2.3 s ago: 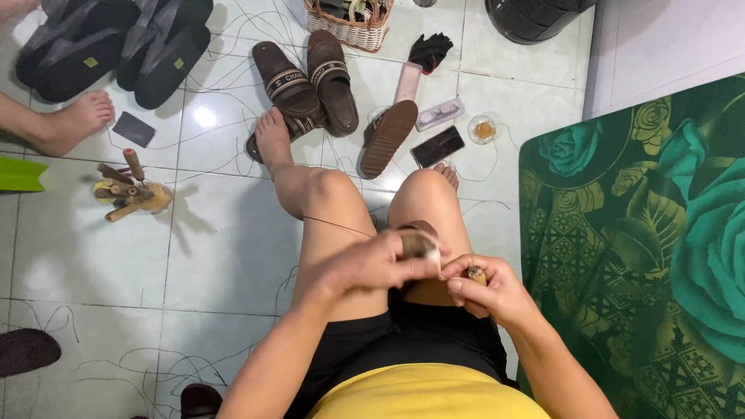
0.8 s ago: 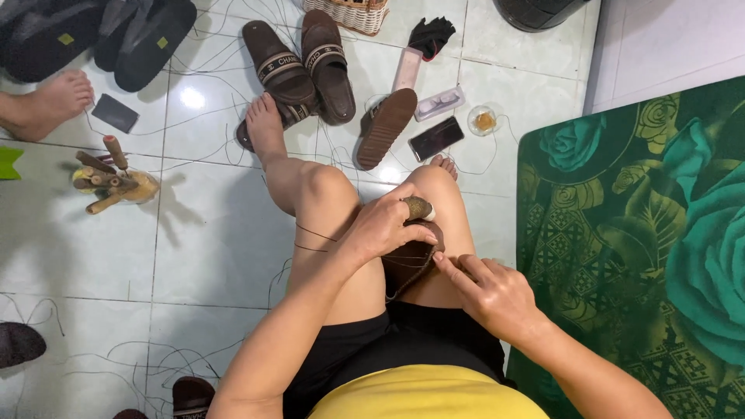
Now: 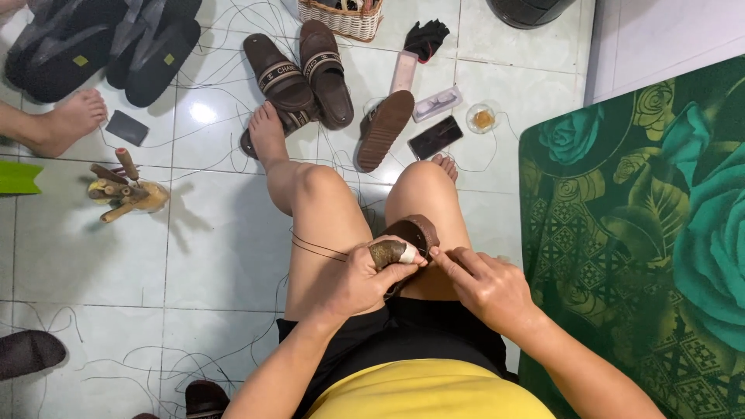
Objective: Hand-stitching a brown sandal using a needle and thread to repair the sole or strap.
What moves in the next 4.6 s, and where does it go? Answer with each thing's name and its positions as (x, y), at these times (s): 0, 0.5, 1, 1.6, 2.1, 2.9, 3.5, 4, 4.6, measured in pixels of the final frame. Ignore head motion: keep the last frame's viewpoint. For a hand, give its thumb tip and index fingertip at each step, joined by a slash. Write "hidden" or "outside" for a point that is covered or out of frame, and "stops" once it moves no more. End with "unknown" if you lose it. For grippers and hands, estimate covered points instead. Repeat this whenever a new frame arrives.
wooden-handled stitching awl: (456, 265) (457, 266) (459, 266) (505, 287) (468, 290) (585, 285) (460, 266) (458, 264) (472, 276)
dark stitching thread: (329, 251) (326, 254) (332, 252) (344, 247) (346, 247) (349, 247) (338, 246) (333, 221) (335, 226)
left hand: (421, 265)/(420, 263) (389, 257)/(384, 258) (420, 255)/(419, 256) (411, 249)/(413, 239) (431, 281)/(423, 279) (396, 267)/(391, 279) (415, 268)/(409, 263) (411, 166)/(409, 177) (418, 257)/(421, 258)
right hand: (451, 266)/(437, 253) (453, 266)/(438, 253) (455, 266)/(438, 253) (503, 295)/(478, 268) (442, 286)/(440, 283) (602, 235)/(588, 226) (444, 271)/(441, 254) (433, 278)/(434, 275) (447, 288)/(444, 280)

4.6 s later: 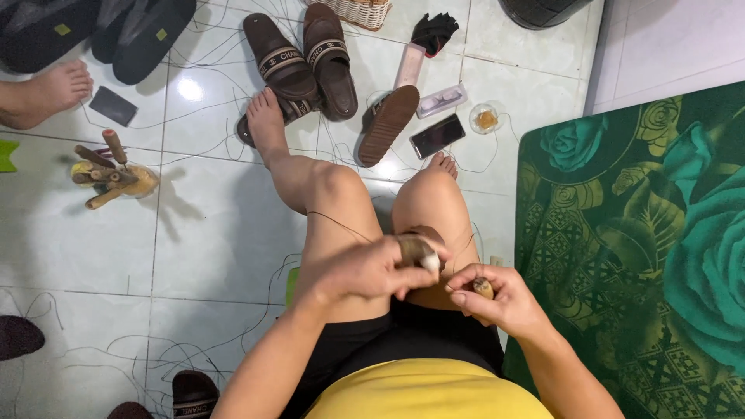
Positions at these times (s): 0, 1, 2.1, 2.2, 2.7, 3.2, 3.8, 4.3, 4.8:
wooden-handled stitching awl: (481, 286) (468, 277) (462, 269) (464, 271) (465, 274) (520, 285) (470, 307) (460, 282) (692, 242)
dark stitching thread: (347, 229) (390, 262) (331, 247) (335, 249) (338, 258) (344, 257) (355, 254) stops
left hand: (434, 269)/(437, 270) (412, 248)/(398, 233) (431, 247)/(414, 237) (418, 271)/(411, 264) (424, 269)/(431, 265) (423, 264)/(420, 247) (447, 285)/(409, 303) (421, 274)/(411, 291) (428, 281)/(412, 255)
right hand: (456, 297)/(452, 289) (469, 282)/(449, 260) (459, 269)/(441, 254) (466, 267)/(443, 256) (473, 271)/(444, 257) (526, 294)/(498, 267) (450, 303)/(452, 298) (459, 292)/(444, 284) (744, 190)/(738, 170)

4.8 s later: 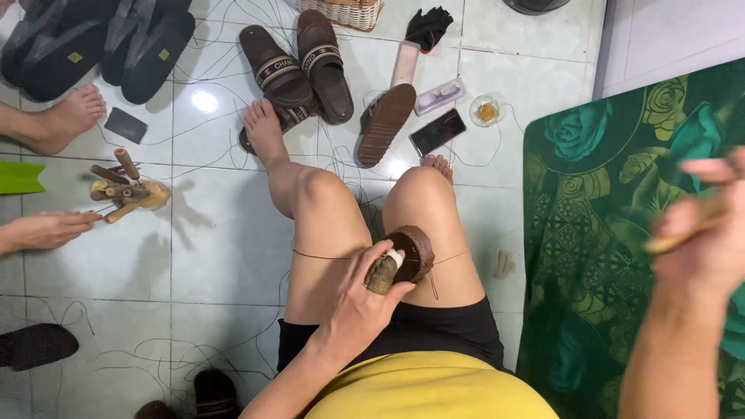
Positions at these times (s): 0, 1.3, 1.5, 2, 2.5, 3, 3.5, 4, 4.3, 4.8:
brown slide sandal: (409, 254) (400, 246) (400, 246) (400, 246) (399, 253) (402, 266) (426, 291) (417, 277) stops
wooden-handled stitching awl: (681, 233) (475, 260) (459, 268) (451, 264) (449, 262) (449, 275) (473, 311) (468, 302) (464, 302) (477, 308)
dark stitching thread: (338, 258) (348, 215) (352, 246) (375, 253) (311, 246) (310, 253) (323, 268) (332, 271) (335, 281) (337, 278)
left hand: (411, 282)/(393, 257) (424, 276)/(417, 293) (236, 224)/(282, 250) (375, 236)/(369, 223) (420, 235)/(387, 236) (419, 250)/(411, 241) (434, 286)/(443, 271) (410, 311)/(393, 312) (424, 297)/(426, 297) (425, 297)/(415, 282)
right hand: (733, 175)/(728, 154) (470, 264)/(448, 252) (462, 276)/(440, 249) (457, 266)/(430, 252) (462, 263)/(431, 251) (456, 277)/(428, 262) (464, 318)/(454, 292) (476, 300)/(447, 285) (470, 302)/(444, 287) (490, 317)/(457, 295)

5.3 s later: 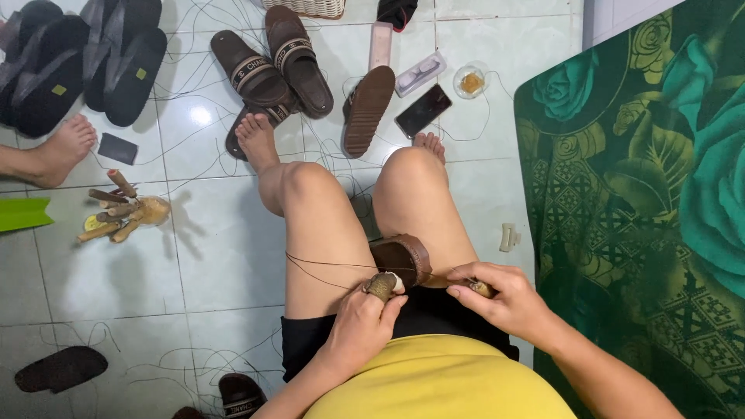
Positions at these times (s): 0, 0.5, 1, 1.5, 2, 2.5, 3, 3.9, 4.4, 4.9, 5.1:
brown slide sandal: (402, 260) (402, 260) (402, 260) (405, 260) (397, 253) (397, 253) (407, 288) (391, 277) stops
wooden-handled stitching awl: (476, 286) (452, 295) (444, 297) (448, 278) (453, 259) (436, 248) (464, 285) (466, 304) (448, 305) (443, 303) (444, 301)
dark stitching thread: (338, 265) (334, 265) (331, 263) (325, 258) (319, 252) (311, 224) (286, 307) (346, 312) (333, 278) (312, 280) (314, 276)
left hand: (404, 299)/(400, 288) (412, 284)/(406, 307) (406, 279)/(401, 304) (400, 274)/(399, 255) (377, 248)/(390, 254) (364, 137)/(367, 172) (388, 272)/(369, 295) (310, 334)/(287, 321) (270, 244)/(262, 239) (410, 314)/(398, 267) (415, 309)/(405, 264)
right hand: (453, 293)/(451, 281) (444, 304)/(432, 284) (440, 302)/(434, 292) unknown

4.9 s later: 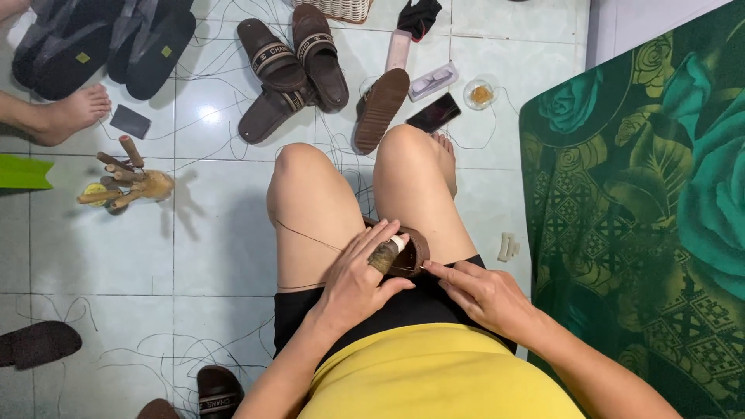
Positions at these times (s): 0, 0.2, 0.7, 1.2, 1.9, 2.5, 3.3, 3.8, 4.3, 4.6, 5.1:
wooden-handled stitching awl: (448, 277) (449, 276) (448, 272) (444, 274) (446, 279) (468, 292) (560, 283) (453, 274) (443, 276) (444, 277) (443, 267)
dark stitching thread: (320, 241) (321, 240) (319, 238) (312, 248) (318, 266) (339, 267) (447, 256) (327, 270) (320, 227) (323, 223) (319, 229)
left hand: (415, 285)/(407, 235) (420, 282)/(413, 236) (419, 274)/(412, 237) (390, 283)/(381, 286) (403, 278)/(397, 265) (398, 290)/(394, 283) (388, 275)/(382, 289) (413, 283)/(376, 301) (397, 156)/(409, 186) (408, 148)/(416, 182) (390, 137)/(398, 168)
right hand: (447, 280)/(425, 263) (447, 282)/(426, 261) (452, 276)/(428, 262) (436, 276)/(421, 261) (451, 280)/(423, 266) (446, 295)/(448, 290) (575, 232)/(563, 228) (442, 282)/(440, 264) (426, 290)/(425, 275) (425, 288)/(428, 275) (422, 282)/(424, 280)

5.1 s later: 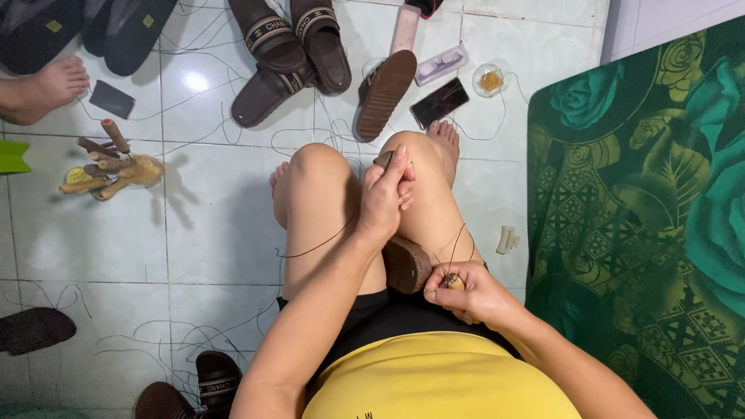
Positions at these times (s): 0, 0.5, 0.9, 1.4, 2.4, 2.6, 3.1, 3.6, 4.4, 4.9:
wooden-handled stitching awl: (452, 282) (508, 314) (458, 293) (457, 286) (453, 287) (455, 287) (456, 290) (484, 300) (447, 305) (654, 262)
dark stitching thread: (324, 242) (350, 254) (330, 257) (326, 254) (318, 263) (323, 271) (323, 271) (340, 270) (337, 271) (505, 296)
left hand: (402, 147)/(409, 179) (281, 229)/(299, 244) (246, 226)/(234, 225) (427, 297)/(418, 249) (404, 298)/(394, 299) (414, 303)/(422, 296) (411, 292)/(408, 279) (409, 295)/(407, 292) (412, 292)/(407, 323) (402, 285)/(401, 273)
right hand: (429, 297)/(431, 295) (499, 316)/(475, 285) (458, 302)/(441, 276) (460, 300)/(437, 275) (452, 285)/(433, 274) (454, 286)/(433, 274) (461, 298)/(434, 279) (465, 311)/(463, 289) (444, 309)/(439, 301) (665, 230)/(663, 209)

